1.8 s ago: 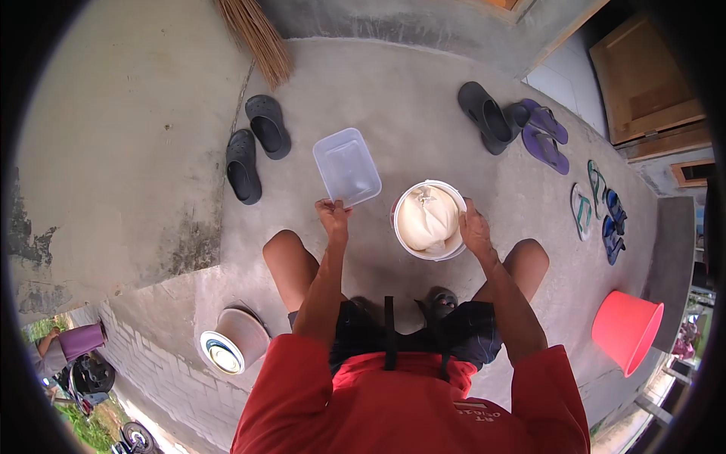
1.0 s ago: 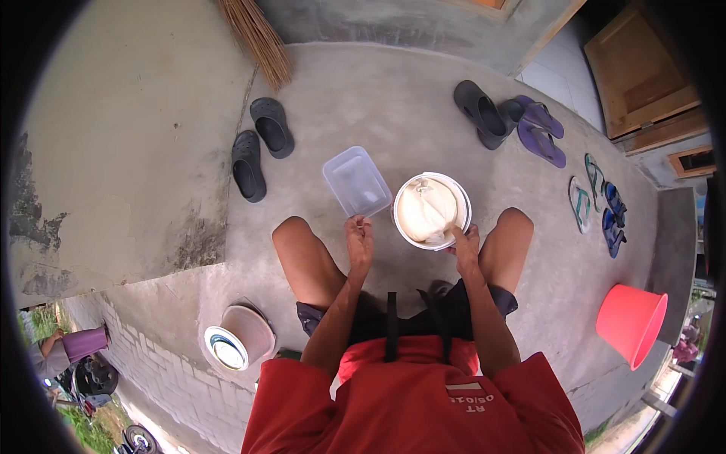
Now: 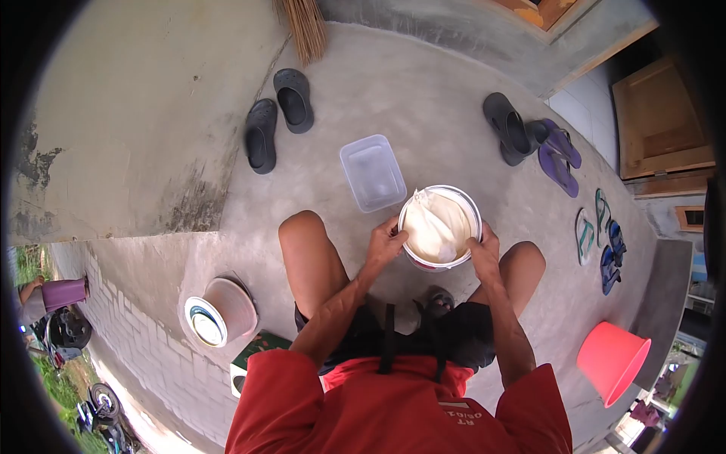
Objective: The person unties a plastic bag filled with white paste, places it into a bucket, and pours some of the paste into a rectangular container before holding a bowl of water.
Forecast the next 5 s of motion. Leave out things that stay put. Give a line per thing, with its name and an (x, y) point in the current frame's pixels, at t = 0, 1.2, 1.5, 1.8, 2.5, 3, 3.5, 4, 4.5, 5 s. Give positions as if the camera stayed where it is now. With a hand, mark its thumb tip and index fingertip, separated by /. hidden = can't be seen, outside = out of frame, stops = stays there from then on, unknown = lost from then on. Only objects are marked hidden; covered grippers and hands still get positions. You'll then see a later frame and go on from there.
white bucket with bag of paste: (439, 228) (429, 228) (427, 227) (424, 228) (416, 226) (418, 224) (419, 224) (415, 223) (414, 224) (421, 225)
left hand: (404, 233)/(408, 220) (392, 208)/(407, 202) stops
right hand: (470, 238)/(470, 217) (456, 237)/(459, 216) (451, 227)/(452, 209) (446, 220)/(447, 208) (440, 210)/(443, 201) stops

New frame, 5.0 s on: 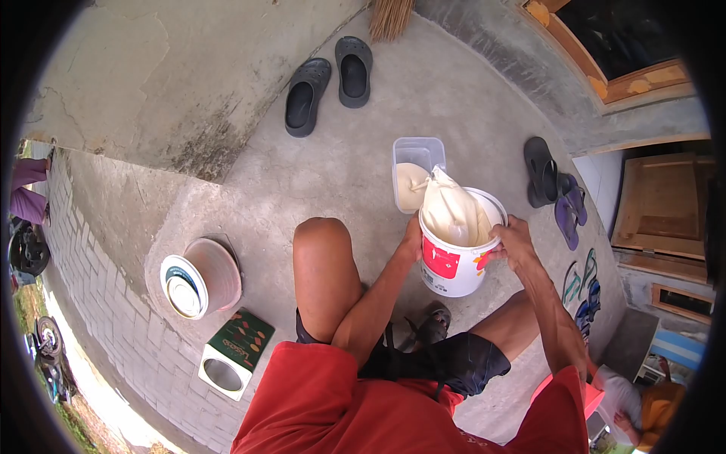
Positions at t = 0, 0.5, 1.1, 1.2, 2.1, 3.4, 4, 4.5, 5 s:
white bucket with bag of paste: (462, 242) (465, 234) (464, 235) (464, 234) (462, 241) (460, 242) (458, 241) (459, 242) (499, 225)
left hand: (425, 205)/(440, 206) (420, 211)/(431, 207) (434, 233)/(429, 215) (434, 232)/(430, 214) (436, 238)/(436, 218) (428, 245)/(419, 234) (429, 246)/(418, 238) (436, 248)/(427, 238) (481, 237)/(470, 227)
right hand: (492, 230)/(492, 226) (494, 246)/(493, 228) (484, 256)/(490, 235) (484, 256)/(490, 234) (491, 248)/(505, 234) (480, 258)/(482, 254) (482, 251)/(485, 245) (488, 250)/(484, 242) (528, 226)/(528, 216)

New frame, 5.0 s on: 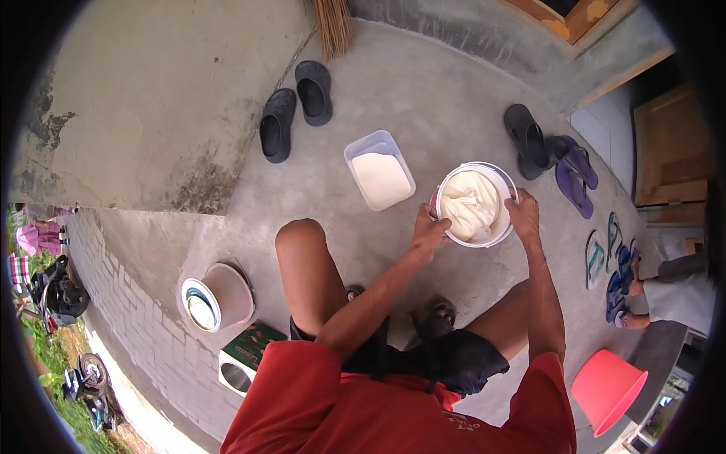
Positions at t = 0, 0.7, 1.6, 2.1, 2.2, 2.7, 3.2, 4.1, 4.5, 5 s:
clear rectangular plastic container: (380, 170) (380, 170) (386, 178) (390, 179) stops
white bucket with bag of paste: (474, 205) (484, 195) stops
left hand: (450, 221)/(439, 213) (346, 198)/(343, 197) (382, 200)/(380, 201) (386, 199)/(386, 198) (387, 198)/(385, 197) (330, 219)/(325, 194) (323, 189)/(312, 184) (319, 186)/(314, 182) (317, 187)/(311, 186) (316, 189)/(310, 188)
right hand: (510, 200)/(510, 189) (512, 187)/(510, 184) (517, 188)/(510, 192) (516, 186)/(510, 192) (517, 188)/(511, 194) stops

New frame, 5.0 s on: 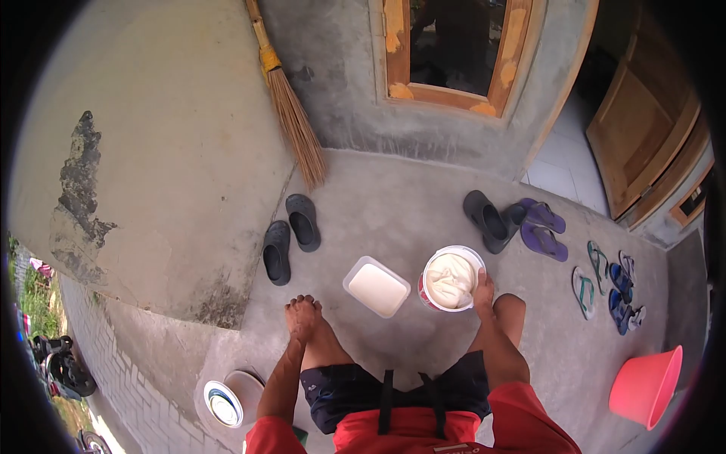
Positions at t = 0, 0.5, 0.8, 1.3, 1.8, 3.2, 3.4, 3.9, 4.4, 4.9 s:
right hand: (483, 269)/(479, 270) (482, 269)/(477, 269) (483, 268)/(478, 270) (482, 269)/(476, 270) (483, 269)/(477, 271) (482, 269)/(475, 272) (482, 269)/(475, 273) (482, 270)/(476, 272) (483, 268)/(477, 272) (571, 272)/(562, 268)

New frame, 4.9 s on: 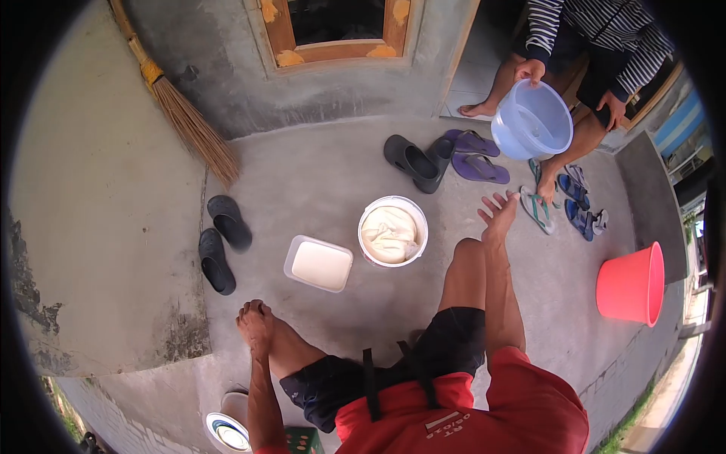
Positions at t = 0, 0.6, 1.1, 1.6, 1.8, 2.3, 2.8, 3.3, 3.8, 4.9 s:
clear rectangular plastic container: (319, 263) (319, 263) (319, 263) (318, 264) (317, 266) (310, 278) stops
translucent blue plastic bowl: (532, 120) (488, 193) (484, 222) (482, 271) (465, 289) (383, 314) (332, 312) (323, 310) stops
left hand: (264, 308)/(263, 306) (266, 309)/(263, 304) (276, 311)/(268, 302) (306, 278)/(304, 283) (305, 282)/(304, 285) (311, 307)/(317, 308) (311, 331)/(307, 318) (302, 324)/(300, 311) (298, 320)/(298, 309) (298, 312)/(303, 305)
right hand: (517, 194)/(506, 191) (510, 217)/(509, 213) (519, 236)/(517, 229) (525, 289)/(526, 270) (512, 301)/(514, 279) (436, 322)/(432, 300) (391, 313)/(386, 297) (373, 308)/(375, 288) (362, 304)/(367, 286) (346, 298)/(356, 279)

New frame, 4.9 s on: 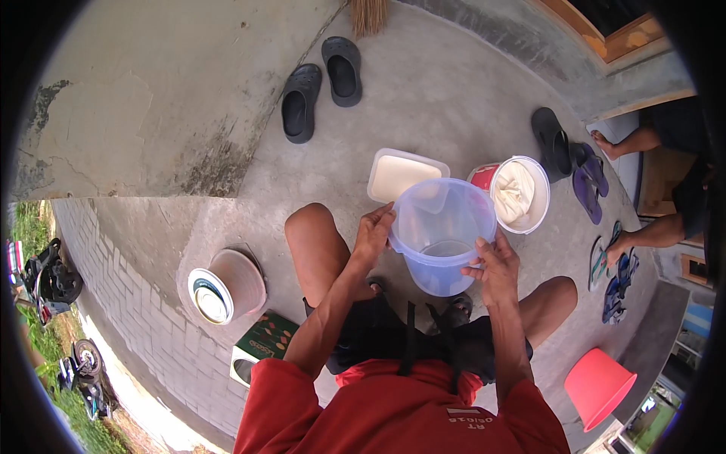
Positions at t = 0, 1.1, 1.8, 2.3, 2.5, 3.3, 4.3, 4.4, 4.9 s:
left hand: (392, 212)/(396, 206) (393, 207)/(397, 204) (396, 209)/(398, 206) (398, 209)/(400, 206) (397, 210)/(400, 206) (409, 227)/(407, 217) (408, 230)/(408, 213) (406, 227)/(406, 211) (402, 216)/(403, 204)
right hand: (478, 239)/(486, 221) (476, 236)/(487, 218) (478, 237)/(488, 221) (480, 239)/(487, 223) (480, 239)/(488, 223) (490, 256)/(494, 240) (491, 259)/(496, 241) (491, 256)/(495, 238) (490, 243)/(493, 229)

